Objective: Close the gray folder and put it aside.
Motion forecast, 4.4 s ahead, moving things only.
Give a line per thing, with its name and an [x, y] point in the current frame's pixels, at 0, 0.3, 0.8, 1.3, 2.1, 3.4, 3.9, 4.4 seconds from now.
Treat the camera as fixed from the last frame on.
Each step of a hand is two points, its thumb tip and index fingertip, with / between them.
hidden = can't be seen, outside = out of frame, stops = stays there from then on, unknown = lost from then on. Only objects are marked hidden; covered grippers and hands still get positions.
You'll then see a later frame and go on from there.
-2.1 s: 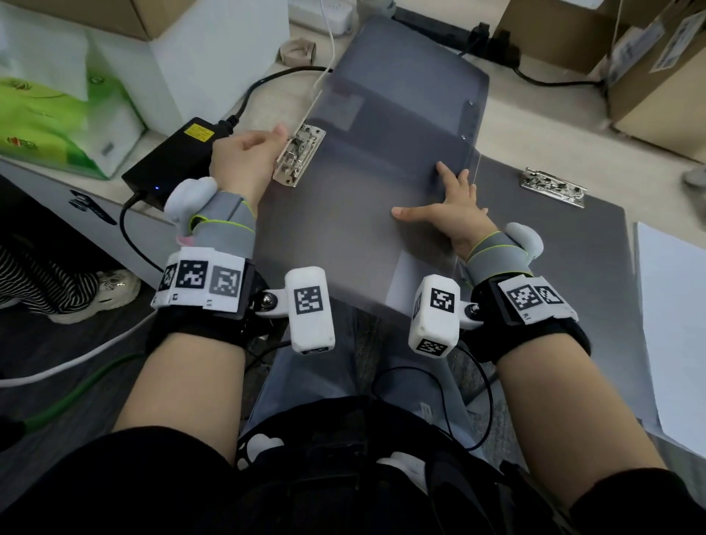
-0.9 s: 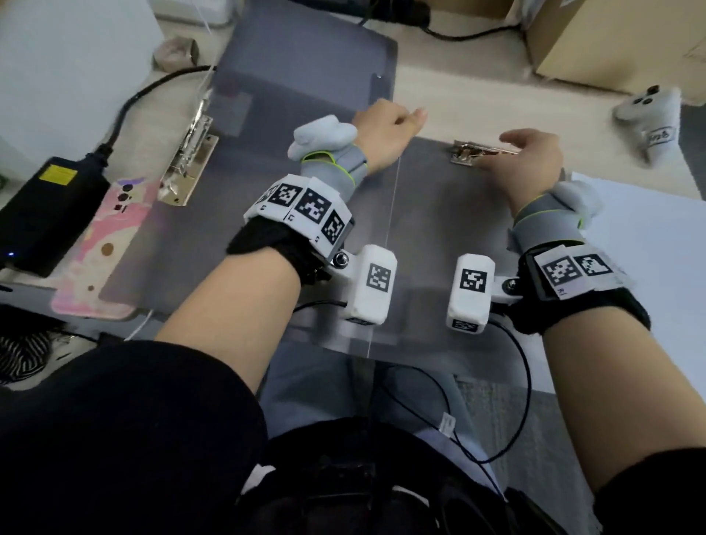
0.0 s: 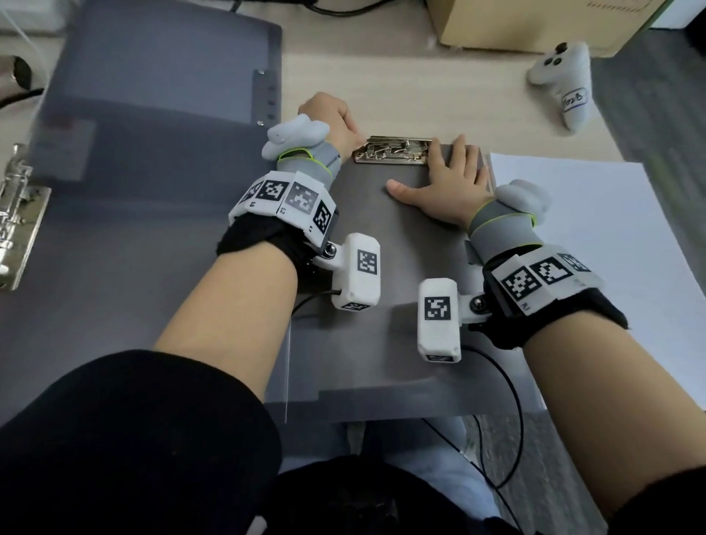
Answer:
stack of white paper: [612, 248] [612, 248] [612, 248] [612, 248] [612, 248] [622, 240] [621, 248] [634, 223]
left hand: [358, 135]/[354, 135] [362, 134]/[351, 136] [434, 98]/[440, 116] [441, 122]/[444, 113] [599, 273]/[599, 267] [622, 255]/[624, 280] [615, 257]/[625, 281] [631, 255]/[654, 276]
right hand: [386, 184]/[436, 138] [384, 185]/[433, 137] [389, 198]/[448, 136] [414, 180]/[469, 134] [646, 270]/[668, 244] [628, 286]/[653, 258] [651, 291]/[667, 261] [603, 309]/[652, 268]

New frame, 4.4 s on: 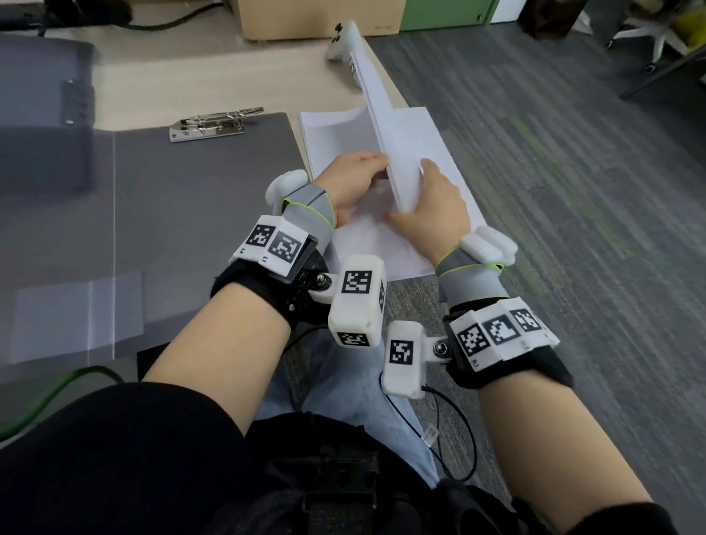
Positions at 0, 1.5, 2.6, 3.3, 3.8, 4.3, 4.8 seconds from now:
stack of white paper: [386, 138] [193, 72] [237, 221] [234, 215] [236, 217] [236, 216] [227, 224]
left hand: [388, 161]/[400, 171] [22, 46]/[40, 35] [132, 217]/[149, 204] [127, 203]/[113, 207] [144, 203]/[132, 204] [152, 180]/[180, 155] [158, 156]/[179, 136]
right hand: [387, 210]/[417, 171] [252, 123]/[257, 122] [293, 196]/[304, 170] [298, 184]/[304, 166] [292, 182]/[303, 175] [234, 156]/[247, 149] [206, 99]/[205, 98]

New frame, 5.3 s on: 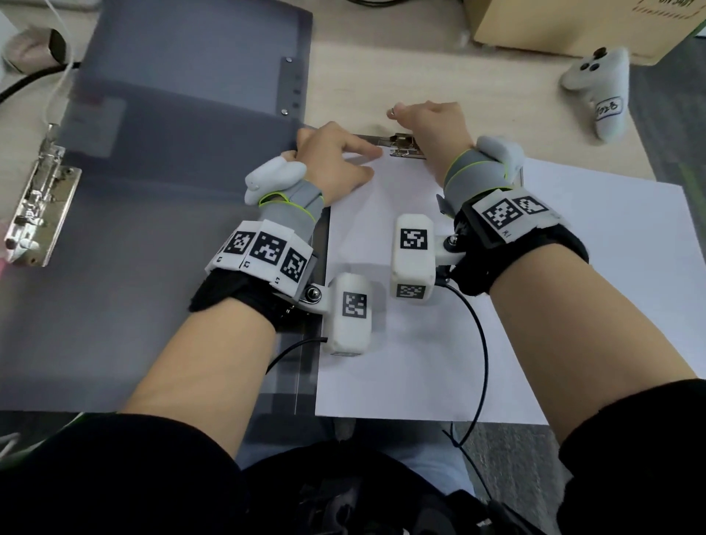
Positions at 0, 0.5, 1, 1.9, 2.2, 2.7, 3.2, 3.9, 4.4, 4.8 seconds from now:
stack of white paper: [623, 259] [623, 259] [623, 259] [623, 259] [623, 259] [564, 265] [597, 213] [650, 111] [516, 107] [393, 123]
left hand: [372, 166]/[384, 146] [379, 165]/[384, 147] [375, 166]/[384, 148] [449, 198]/[433, 185] [532, 239]/[524, 237] [536, 275]/[523, 292] [585, 288]/[557, 267] [605, 104]/[627, 90] [416, 129]/[445, 152] [223, 129]/[248, 169]
right hand: [385, 108]/[383, 128] [391, 128]/[406, 121] [392, 132]/[412, 132] [486, 194]/[478, 165] [563, 247]/[562, 219] [646, 320]/outside outside outside [639, 229]/[665, 230] [493, 192]/[506, 206]

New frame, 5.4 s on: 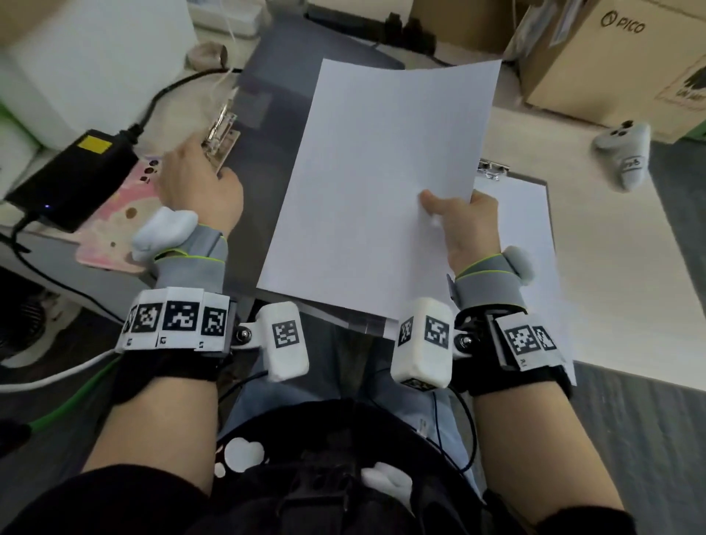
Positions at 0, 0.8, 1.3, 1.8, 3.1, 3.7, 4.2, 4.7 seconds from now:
gray folder with metal clips: [256, 221] [488, 250] [492, 247] [493, 241] [482, 247] [483, 244] [498, 224] [603, 206]
stack of white paper: [381, 188] [397, 211] [397, 211] [392, 216] [393, 220] [390, 221] [427, 173] hidden
left hand: [215, 174]/[210, 157] [291, 202]/[301, 174] [318, 206]/[307, 183] [316, 214]/[305, 174] [324, 179]/[318, 195] [324, 196]/[325, 195] [372, 102]/[405, 124] [594, 154]/[602, 125]
right hand: [417, 197]/[424, 189] [436, 216]/[446, 213] [441, 215]/[446, 212] [420, 221]/[473, 195] [413, 220]/[467, 213] [413, 222]/[463, 217] [443, 183]/[454, 189] [558, 223]/[564, 195]

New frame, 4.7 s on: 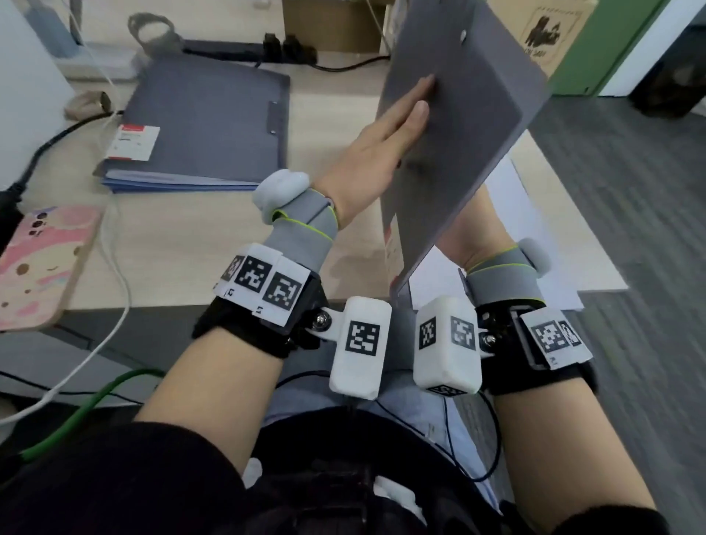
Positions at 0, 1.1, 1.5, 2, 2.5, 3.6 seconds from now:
gray folder with metal clips: [452, 149] [472, 220] [456, 214] [370, 165] [268, 115] [202, 113]
left hand: [419, 104]/[428, 82] [408, 220]/[382, 214] [414, 218]/[386, 217] [303, 169]/[294, 162] [165, 121]/[170, 121] [112, 128]/[120, 119]
right hand: [423, 173]/[418, 147] [591, 263]/[587, 251] [546, 252]/[562, 241] [444, 194]/[461, 205] [331, 129]/[362, 130] [267, 142]/[272, 144]

